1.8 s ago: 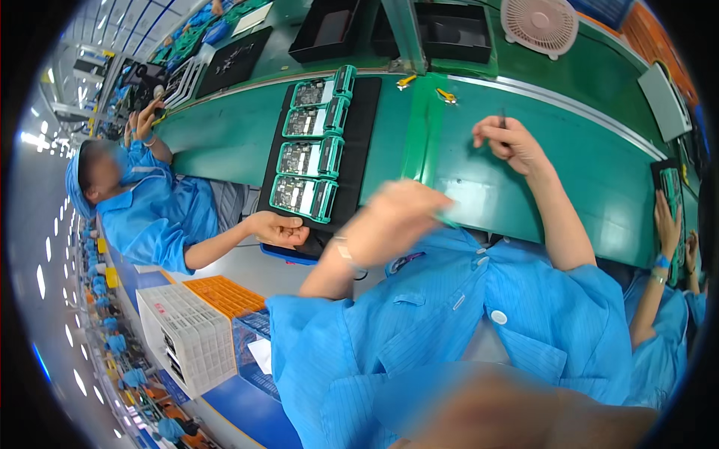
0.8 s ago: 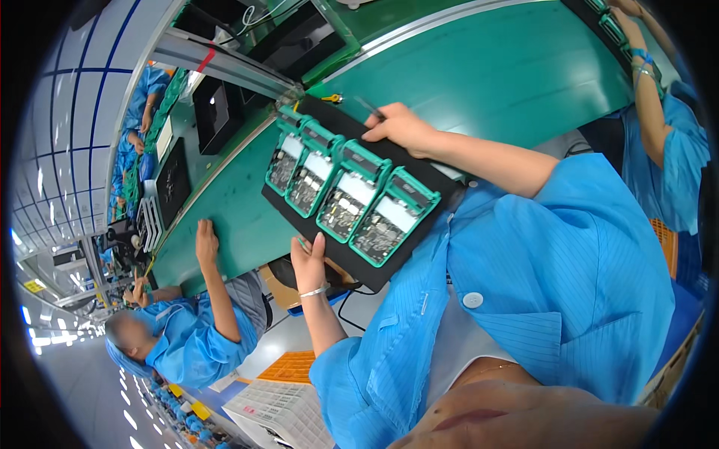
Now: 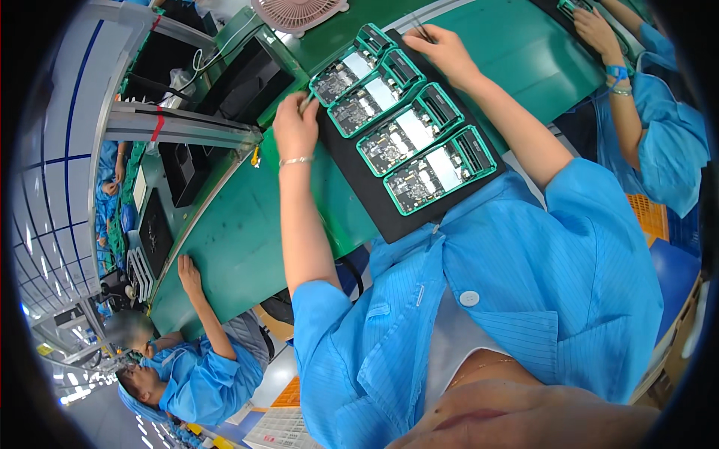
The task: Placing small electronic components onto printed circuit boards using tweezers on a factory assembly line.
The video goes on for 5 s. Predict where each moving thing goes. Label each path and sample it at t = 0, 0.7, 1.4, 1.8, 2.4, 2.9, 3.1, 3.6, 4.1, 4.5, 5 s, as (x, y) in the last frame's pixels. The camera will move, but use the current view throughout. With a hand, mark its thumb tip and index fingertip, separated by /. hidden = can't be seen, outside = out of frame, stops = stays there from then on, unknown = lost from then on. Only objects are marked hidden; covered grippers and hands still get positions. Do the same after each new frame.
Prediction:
black tray of four green-cased circuit boards: (402, 132) (381, 131) stops
dark metal tweezers: (422, 31) (339, 49) (319, 64) (317, 65) (315, 65) (316, 63) (343, 78) (341, 86) stops
thin green pry stick: (307, 103) (307, 75) hidden hidden hidden (306, 81) (314, 102) hidden hidden hidden hidden
left hand: (316, 100)/(304, 98) (305, 82)/(301, 72) (301, 87)/(302, 84) (297, 87)/(301, 83) (297, 85)/(300, 82) (300, 86)/(301, 85) (311, 103)/(311, 101) (318, 111)/(318, 109) stops
right hand: (405, 40)/(404, 39) (349, 38)/(353, 32) (327, 61)/(332, 48) (326, 61)/(329, 49) (325, 60)/(327, 49) (325, 62)/(328, 49) (338, 71)/(346, 56) (346, 84)/(354, 70) stops

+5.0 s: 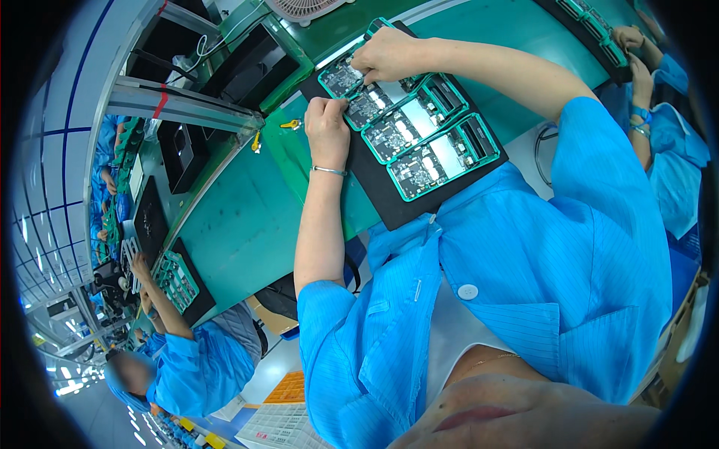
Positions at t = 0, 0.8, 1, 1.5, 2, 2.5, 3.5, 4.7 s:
dark metal tweezers: (364, 83) (364, 83) (363, 83) (363, 82) (391, 100) (394, 108) stops
left hand: (342, 107)/(344, 104) (342, 105)/(344, 103) (343, 105)/(343, 104) (344, 105)/(344, 104) (361, 125)/(360, 122) (368, 134)/(371, 128) stops
right hand: (370, 81)/(372, 69) (371, 80)/(375, 69) (371, 81)/(375, 69) (372, 80)/(376, 68) (396, 98)/(403, 81) (400, 106)/(404, 94) (401, 105)/(398, 93) (400, 107)/(400, 99)

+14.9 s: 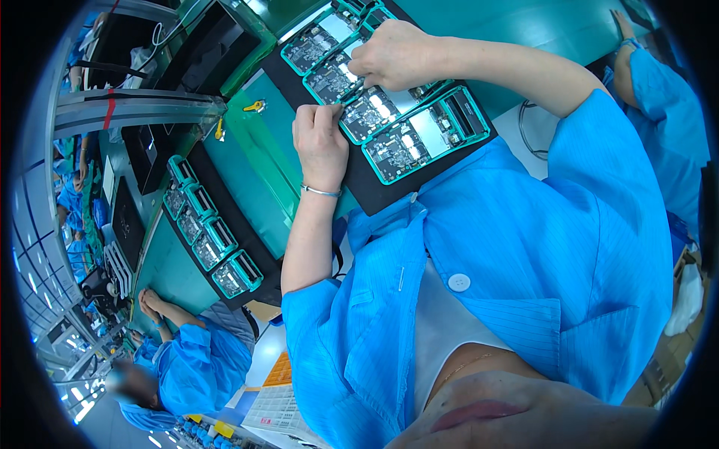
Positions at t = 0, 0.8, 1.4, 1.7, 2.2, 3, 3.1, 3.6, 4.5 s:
dark metal tweezers: (361, 86) (362, 86) (363, 85) (366, 82) (407, 40) (370, 89) (370, 89) (370, 91) (375, 86)
thin green pry stick: hidden hidden hidden (353, 107) (340, 114) hidden hidden hidden hidden
left hand: (337, 114)/(338, 111) (340, 113)/(339, 112) (342, 114)/(343, 112) (342, 118)/(345, 113) (332, 123)/(333, 120) (350, 117)/(351, 110) stops
right hand: (372, 81)/(369, 71) (374, 81)/(368, 71) (375, 79)/(370, 71) (379, 77)/(373, 67) (424, 38)/(434, 40) (394, 85)/(390, 80) (395, 86)/(391, 82) (398, 91)/(394, 88) (385, 83)/(390, 71)

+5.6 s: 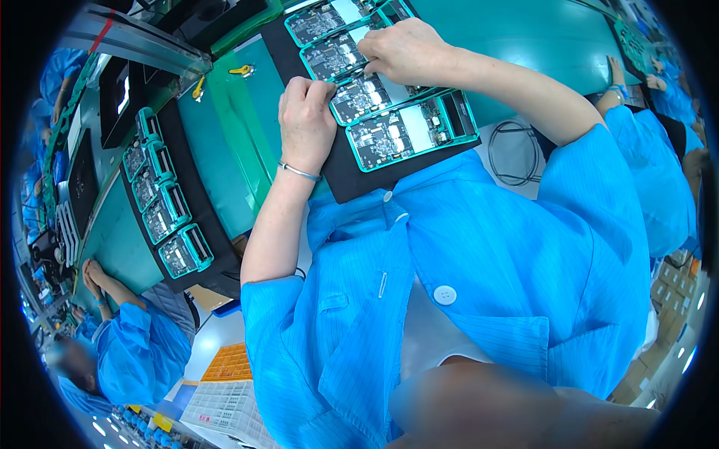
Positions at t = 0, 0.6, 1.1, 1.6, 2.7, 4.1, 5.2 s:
dark metal tweezers: (359, 71) (358, 71) (358, 73) (358, 76) (360, 76) (382, 107) (384, 114)
right hand: (370, 67)/(378, 56) (368, 68)/(378, 57) (372, 68)/(373, 58) (372, 70)/(381, 62) (374, 69)/(385, 63) (394, 99)/(406, 88) (396, 110)/(406, 99)

